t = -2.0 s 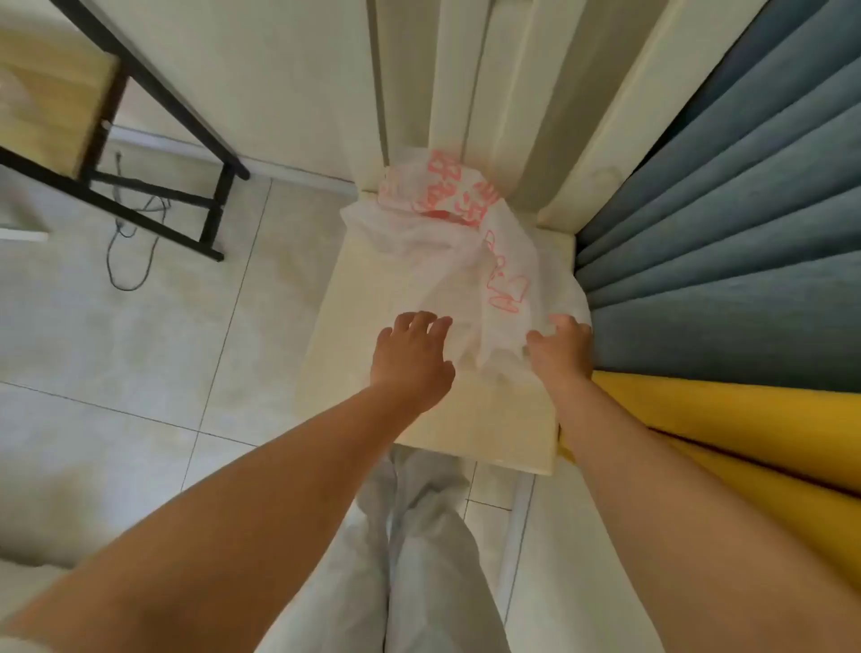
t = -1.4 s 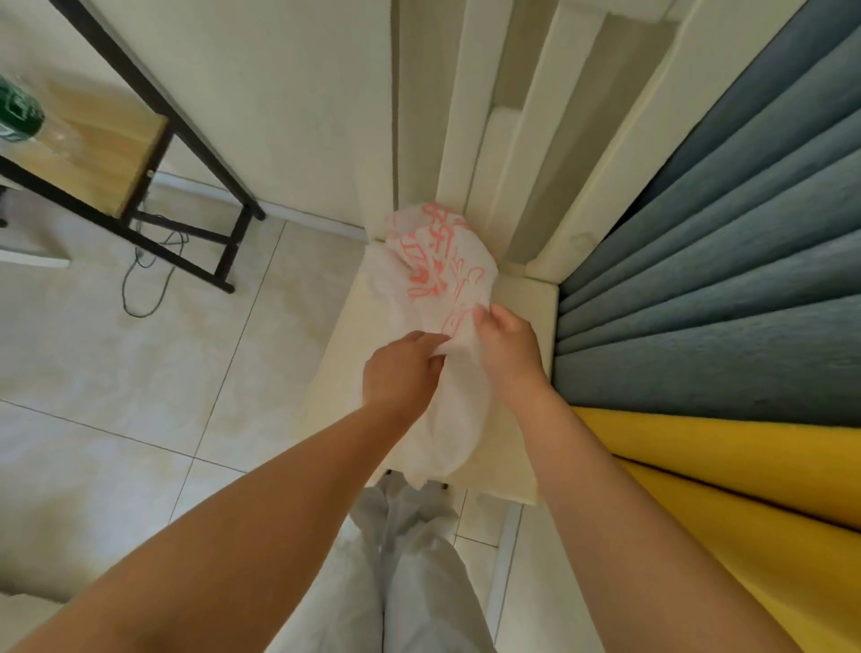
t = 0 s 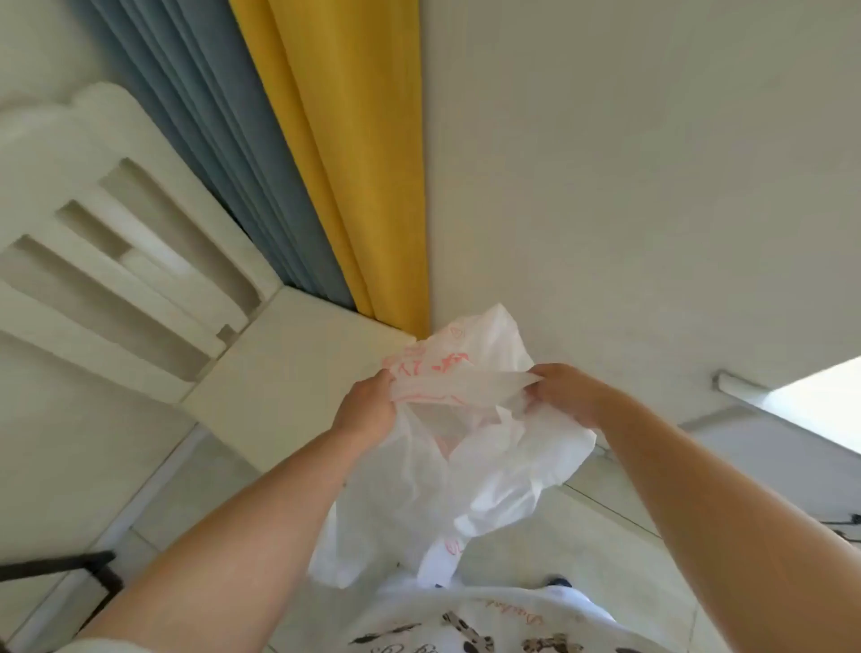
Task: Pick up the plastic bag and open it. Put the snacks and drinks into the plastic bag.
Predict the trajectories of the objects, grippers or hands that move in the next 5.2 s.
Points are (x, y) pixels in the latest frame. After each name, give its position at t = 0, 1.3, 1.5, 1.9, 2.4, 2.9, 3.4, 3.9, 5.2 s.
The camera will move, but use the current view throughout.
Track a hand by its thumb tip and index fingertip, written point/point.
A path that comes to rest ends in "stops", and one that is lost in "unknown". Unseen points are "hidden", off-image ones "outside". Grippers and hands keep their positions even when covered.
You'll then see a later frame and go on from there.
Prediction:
white plastic bag with red print: (451, 444) outside outside outside outside outside outside stops
left hand: (382, 396)/(390, 380) outside outside outside outside outside outside outside outside
right hand: (528, 401)/(516, 396) outside outside outside outside outside outside outside outside

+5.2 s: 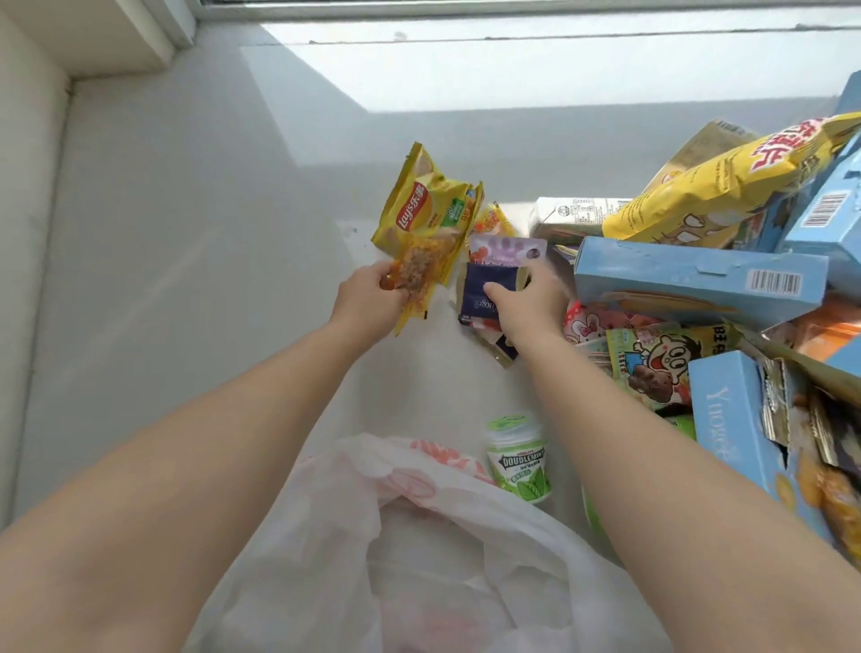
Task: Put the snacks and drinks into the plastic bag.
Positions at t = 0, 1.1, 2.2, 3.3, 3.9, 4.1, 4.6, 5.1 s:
clear orange-edged snack packet: (417, 273) (487, 329) (398, 629) hidden (417, 635) stops
navy sachet and purple pouch bunch: (494, 285) (559, 396) (458, 626) (476, 638) stops
green and white gum jar: (518, 459) (518, 459) (518, 459) (544, 472) (800, 367) outside outside outside
light blue cookie box: (753, 438) (753, 438) (753, 438) (753, 438) (753, 438) (753, 438) (753, 438) (715, 492)
bunch of navy and colorful snack packets: (814, 431) (814, 431) (814, 431) (814, 431) (814, 431) (838, 438) (805, 434) (825, 483)
left hand: (407, 286)/(414, 272) (493, 344)/(473, 338) (383, 584)/(399, 542) (549, 497)/(501, 444) outside/(784, 356) outside outside/(855, 356) outside/(778, 424)
right hand: (489, 281)/(505, 273) (563, 404)/(588, 400) (478, 622)/(474, 571) (596, 544)/(588, 525) (814, 490)/outside (822, 489)/outside (846, 492)/(830, 436) (859, 554)/(832, 488)

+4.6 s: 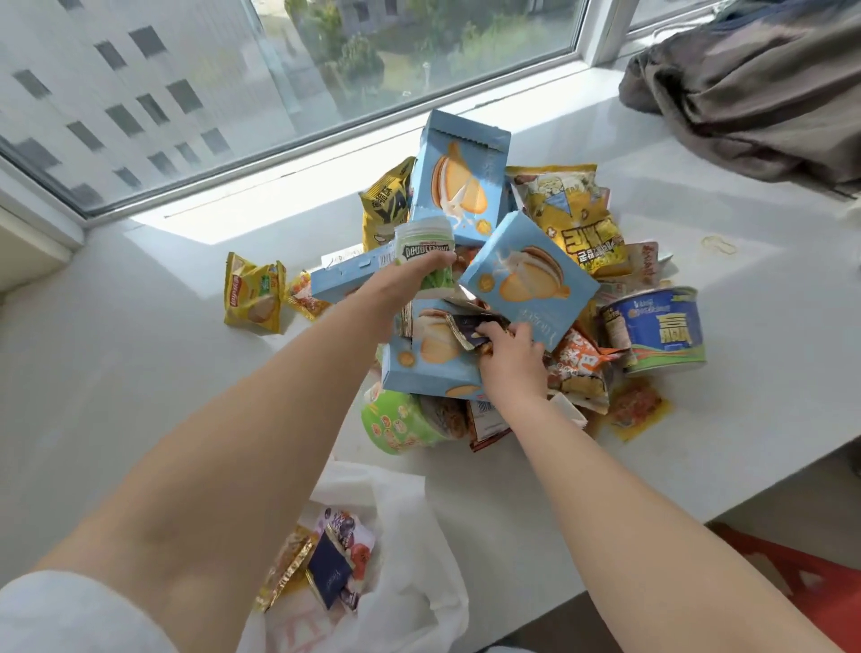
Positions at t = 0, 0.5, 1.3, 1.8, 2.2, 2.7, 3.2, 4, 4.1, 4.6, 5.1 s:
white plastic bag with red print: (363, 565) (363, 565) (363, 565) (363, 565) (363, 565) (363, 565) (363, 565) (363, 565) (363, 565) (291, 565) (309, 568)
green and white gum jar: (425, 246) (436, 312) (338, 354) (324, 398) (52, 591) outside (224, 644) (220, 606) (220, 618) hidden hidden
light blue cookie box: (433, 353) (427, 383) (405, 407) (397, 420) (185, 546) outside (167, 601) (197, 575) (200, 576) (205, 596) (183, 586)
bunch of navy and colorful snack packets: (476, 330) (478, 350) (461, 362) (463, 367) (349, 421) (321, 592) (319, 571) stops
light blue cookie box: (529, 280) (568, 332) (590, 381) stops
left hand: (470, 253)/(439, 274) (475, 326)/(434, 327) (379, 346)/(375, 363) (351, 392)/(350, 390) (116, 604)/(124, 539) outside/(167, 652) outside/(205, 629) (243, 631)/(211, 583) outside/(218, 596) outside (126, 602)/(122, 576)
right hand: (493, 351)/(483, 325) (502, 381)/(473, 350) (487, 384)/(459, 358) (491, 398)/(462, 366) (356, 456)/(317, 425) (320, 577)/(313, 567) (332, 556)/(324, 532) (195, 628)/(231, 555) (188, 639)/(228, 556) outside/(165, 625) (274, 534)/(273, 501)

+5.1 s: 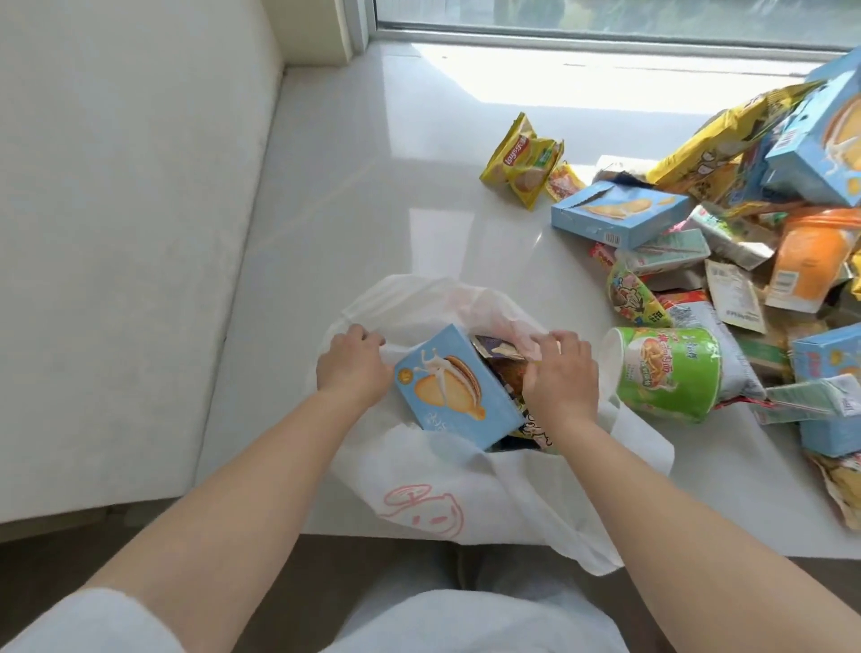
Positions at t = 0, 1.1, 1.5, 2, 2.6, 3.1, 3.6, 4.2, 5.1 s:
white plastic bag with red print: (478, 417) (481, 414) (469, 386) stops
yellow cartoon-face candy packet: (635, 296) (635, 296) (635, 296) (638, 312) (653, 299) (650, 186) (568, 168) (571, 176) (565, 154)
pale yellow flat sachet: (735, 296) (735, 296) (735, 296) (734, 292) (726, 259) (684, 214) (642, 168) (590, 209) (632, 194)
small orange candy packet: (564, 182) (564, 182) (564, 182) (564, 182) (564, 182) (564, 182) hidden hidden (600, 160)
left hand: (391, 358)/(380, 339) (486, 338)/(493, 305) (652, 324)/(668, 297) (633, 302)/(653, 290) (666, 296)/(652, 284) (673, 187)/(653, 182) (579, 147)/(539, 165) (589, 172)/(544, 170) (587, 156)/(568, 155)
right hand: (532, 367)/(532, 341) (584, 328)/(579, 313) (730, 350)/(723, 338) (750, 328)/(740, 290) (761, 267)/(753, 264) (747, 216)/(737, 220) (659, 148)/(651, 162) (601, 191)/(610, 193) (652, 172)/(658, 174)

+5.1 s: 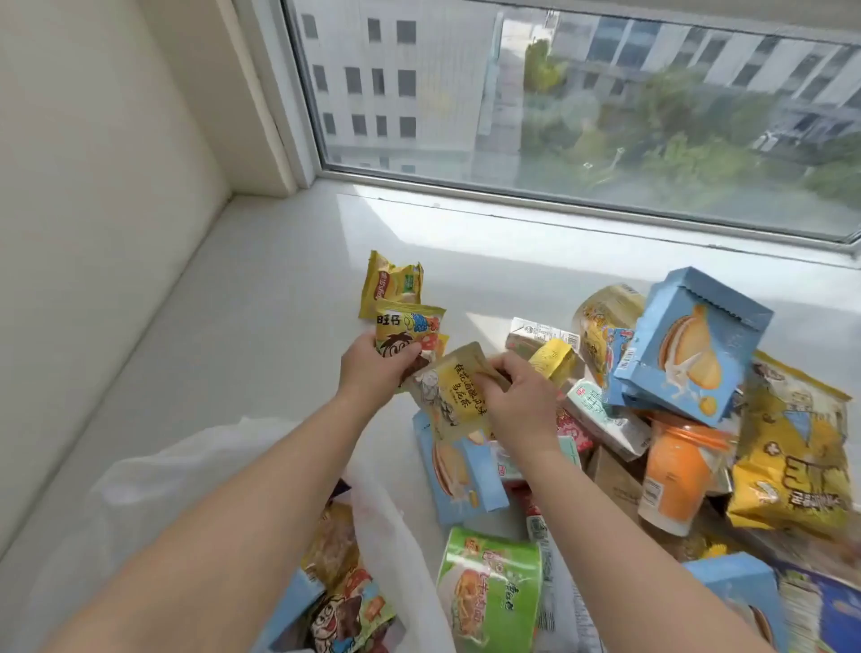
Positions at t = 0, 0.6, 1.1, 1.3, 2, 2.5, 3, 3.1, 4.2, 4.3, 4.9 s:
yellow cartoon-face candy packet: (406, 334) (236, 533) (233, 551) stops
pale yellow flat sachet: (455, 390) (297, 574) (309, 615) (309, 615) (309, 615) (309, 615) (309, 615) (309, 615) (309, 615) (309, 615) hidden
light blue cookie box: (457, 471) (457, 471) (457, 471) (457, 471) (457, 471) (422, 466) (443, 457) (457, 448) (247, 592) (263, 578) (357, 547)
pale green drink carton with straw: (518, 462) (518, 462) (518, 462) (518, 462) (518, 462) (517, 457) (539, 443) (550, 436) (371, 577) (382, 579) (429, 557)
left hand: (421, 342)/(407, 337) (235, 555)/(218, 517) (270, 548)/(283, 485) (349, 542)/(369, 488) (516, 477)/(506, 442) (428, 469)/(355, 453) (446, 453)/(376, 434) (458, 445)/(388, 424) (227, 564)/(229, 524) (251, 556)/(247, 517) (344, 525)/(319, 481)
right hand: (474, 372)/(475, 377) (329, 562)/(342, 525) (337, 565)/(340, 530) (385, 575)/(385, 548) (615, 555)/(597, 542) (541, 473)/(530, 420) (545, 464)/(557, 432) (541, 456)/(564, 437) (353, 594)/(388, 548) (364, 601)/(398, 546) (428, 589)/(445, 533)

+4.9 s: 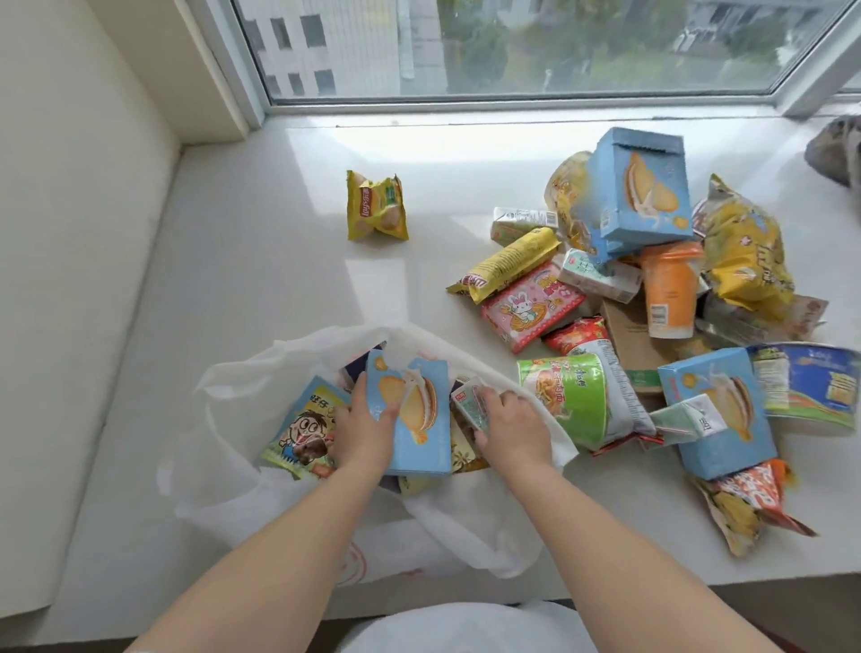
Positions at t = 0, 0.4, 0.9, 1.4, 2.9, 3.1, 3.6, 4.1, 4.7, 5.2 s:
white plastic bag with red print: (363, 458) (363, 458) (363, 458) (363, 458) (363, 458) (363, 458) (363, 458) (363, 458) (383, 476) (372, 498)
light blue cookie box: (409, 412) (436, 404) stops
pale green drink carton with straw: (471, 407) (490, 407) (490, 407) hidden hidden hidden hidden hidden hidden hidden
large light blue cookie box: (643, 187) (643, 187) (643, 187) (664, 184) (667, 207) (579, 249) (390, 444) (316, 379) (245, 477) (245, 477)
large yellow cartoon snack bag: (745, 250) (745, 250) (745, 250) (742, 247) (714, 226) (628, 274) (476, 366) (464, 385) (343, 388) (367, 450)
left hand: (393, 397)/(360, 371) (427, 392)/(406, 358) (687, 360)/(684, 325) (720, 247)/(701, 220) (678, 260)/(596, 197) (596, 299)/(501, 246) (394, 470)/(346, 411) (311, 410)/(308, 379) (275, 528)/(286, 521) (301, 538)/(321, 527)
right hand: (477, 425)/(481, 383) (527, 405)/(523, 385) (749, 385)/(739, 372) (761, 259)/(789, 246) (772, 240)/(803, 221) (686, 290)/(698, 268) (499, 387)/(513, 362) (480, 399)/(498, 372) (356, 414)/(368, 363) (357, 476)/(321, 445)

